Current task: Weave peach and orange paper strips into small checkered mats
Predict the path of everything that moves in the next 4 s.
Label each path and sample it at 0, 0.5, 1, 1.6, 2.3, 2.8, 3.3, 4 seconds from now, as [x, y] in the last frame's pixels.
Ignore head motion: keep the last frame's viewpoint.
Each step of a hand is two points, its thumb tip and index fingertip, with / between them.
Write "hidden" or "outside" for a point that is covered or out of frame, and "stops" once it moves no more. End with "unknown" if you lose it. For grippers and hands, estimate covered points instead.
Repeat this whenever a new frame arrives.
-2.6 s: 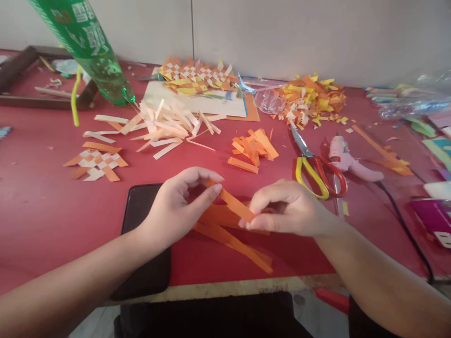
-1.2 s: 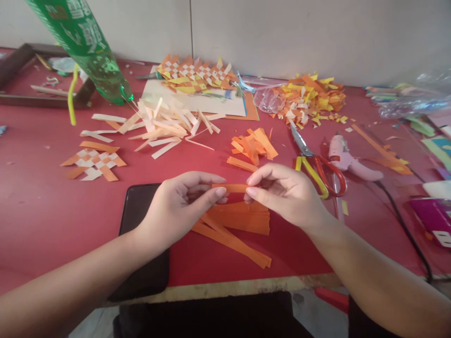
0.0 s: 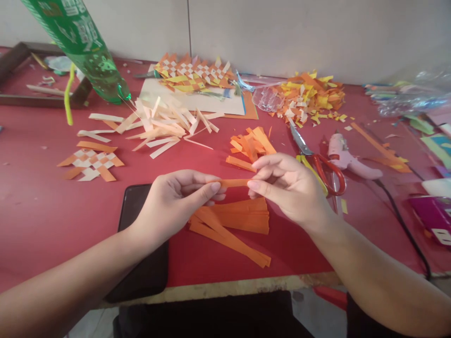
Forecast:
orange paper strip: hidden hidden hidden [231, 210] [233, 196] [239, 231] [237, 205] [241, 199]
left hand: [224, 181]/[221, 186] [220, 181]/[217, 180] [230, 236]/[227, 228] [219, 208]/[228, 208] [221, 192]/[219, 192] [231, 202]/[222, 187] [225, 188]/[214, 167] [229, 195]/[217, 172]
right hand: [248, 183]/[253, 172] [258, 173]/[254, 171] [236, 212]/[241, 207] [236, 215]/[242, 217] [246, 196]/[241, 193] [245, 222]/[222, 216] [244, 213]/[251, 219] [239, 206]/[246, 188]

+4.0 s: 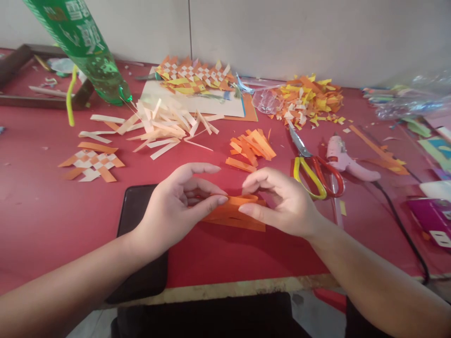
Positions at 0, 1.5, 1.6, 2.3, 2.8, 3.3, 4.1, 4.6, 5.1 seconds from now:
orange paper strip: [240, 200] [234, 185] [234, 185] [262, 143] stops
orange paper strip: hidden hidden hidden hidden [224, 212] [231, 199] [235, 208] [236, 201] [236, 197]
left hand: [228, 197]/[217, 173] [219, 182]/[203, 164] [218, 182]/[201, 169] [236, 231]/[230, 186] [222, 214]/[229, 195] [222, 197]/[223, 200] [232, 201]/[231, 201] [232, 209]/[232, 193] [229, 198]/[222, 197]
right hand: [238, 207]/[245, 190] [250, 186]/[260, 170] [252, 186]/[261, 173] [273, 159]/[272, 159] [238, 210]/[242, 211] [242, 200]/[230, 198] [240, 217]/[251, 219] [237, 210]/[247, 202] [240, 203]/[244, 194]

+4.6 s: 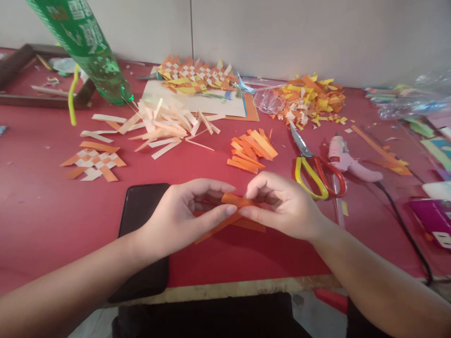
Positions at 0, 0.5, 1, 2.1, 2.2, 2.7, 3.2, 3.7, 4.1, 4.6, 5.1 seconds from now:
orange paper strip: [238, 201] [238, 196] [233, 191] [271, 136] [264, 143] [282, 144] stops
orange paper strip: hidden hidden hidden hidden hidden [228, 214] [234, 196] [230, 203] [231, 202] [236, 203] [235, 187]
left hand: [234, 209]/[234, 193] [231, 198]/[224, 196] [227, 192]/[219, 189] [218, 188]/[215, 176] [217, 188]/[216, 177] [218, 187]/[219, 180] [228, 197]/[220, 189] [225, 187]/[215, 174] [231, 208]/[236, 190] [228, 196]/[227, 195] [221, 181]/[217, 183]
right hand: [239, 210]/[249, 201] [242, 203]/[246, 194] [248, 193]/[255, 193] [274, 156]/[277, 149] [275, 155]/[276, 147] [238, 219]/[244, 213] [245, 198]/[236, 194] [251, 226]/[247, 226] [237, 210]/[247, 210] [238, 212]/[243, 197] [248, 189]/[254, 183]

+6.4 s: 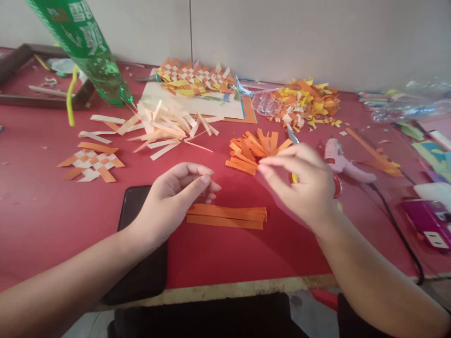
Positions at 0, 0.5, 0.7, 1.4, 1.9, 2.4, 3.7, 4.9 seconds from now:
orange paper strip: [261, 180] [279, 175] stops
orange paper strip: hidden [226, 208] [226, 194] [232, 207] [232, 212] [231, 197] [234, 188] hidden
left hand: [212, 174]/[210, 177] [225, 192]/[219, 184] [226, 193]/[216, 184] [231, 203]/[227, 188] [233, 219]/[242, 201] [233, 198]/[229, 196] [223, 184]/[223, 186] [224, 194]/[219, 184]
right hand: [263, 168]/[260, 167] [237, 208]/[238, 211] [239, 203]/[234, 205] [243, 229]/[254, 228] [236, 225]/[254, 209] [243, 199]/[253, 197] [247, 189]/[259, 189] [234, 211]/[237, 212]

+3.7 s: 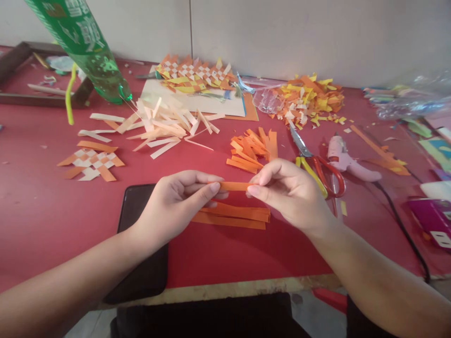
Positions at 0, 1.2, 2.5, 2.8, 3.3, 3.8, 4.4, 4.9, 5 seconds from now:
orange paper strip: hidden [227, 209] [230, 209] [229, 201] [237, 213] [232, 209] [234, 203] stops
left hand: [224, 183]/[223, 185] [225, 193]/[220, 183] [225, 201]/[221, 188] [227, 192]/[212, 180] [230, 197]/[222, 187] [226, 189]/[234, 186] [235, 202]/[230, 192] stops
right hand: [249, 188]/[261, 188] [235, 210]/[238, 211] [235, 207]/[237, 207] [240, 208]/[237, 203] [249, 232]/[243, 234] [236, 207]/[251, 205] [237, 202]/[251, 201] stops

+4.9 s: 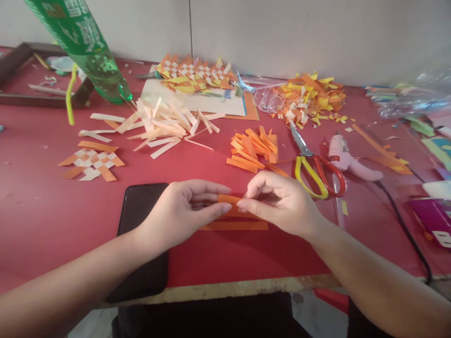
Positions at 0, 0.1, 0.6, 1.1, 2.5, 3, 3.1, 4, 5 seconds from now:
orange paper strip: [232, 202] [232, 200] [235, 202] [236, 185] [263, 139] stops
orange paper strip: hidden hidden hidden hidden [226, 204] [229, 199] [231, 195] [256, 206] [234, 201]
left hand: [235, 205]/[230, 194] [234, 204]/[228, 194] [232, 198]/[229, 198] [224, 183]/[219, 187] [216, 206]/[226, 194] [221, 205]/[225, 194] [220, 202]/[225, 194] [218, 197]/[223, 185] [220, 201]/[226, 184]
right hand: [237, 202]/[251, 201] [238, 202]/[252, 201] [238, 202]/[250, 199] [252, 183]/[259, 180] [238, 202]/[234, 203] [241, 195]/[237, 200] [243, 192]/[239, 195] [255, 207]/[243, 215] [241, 205]/[244, 208]

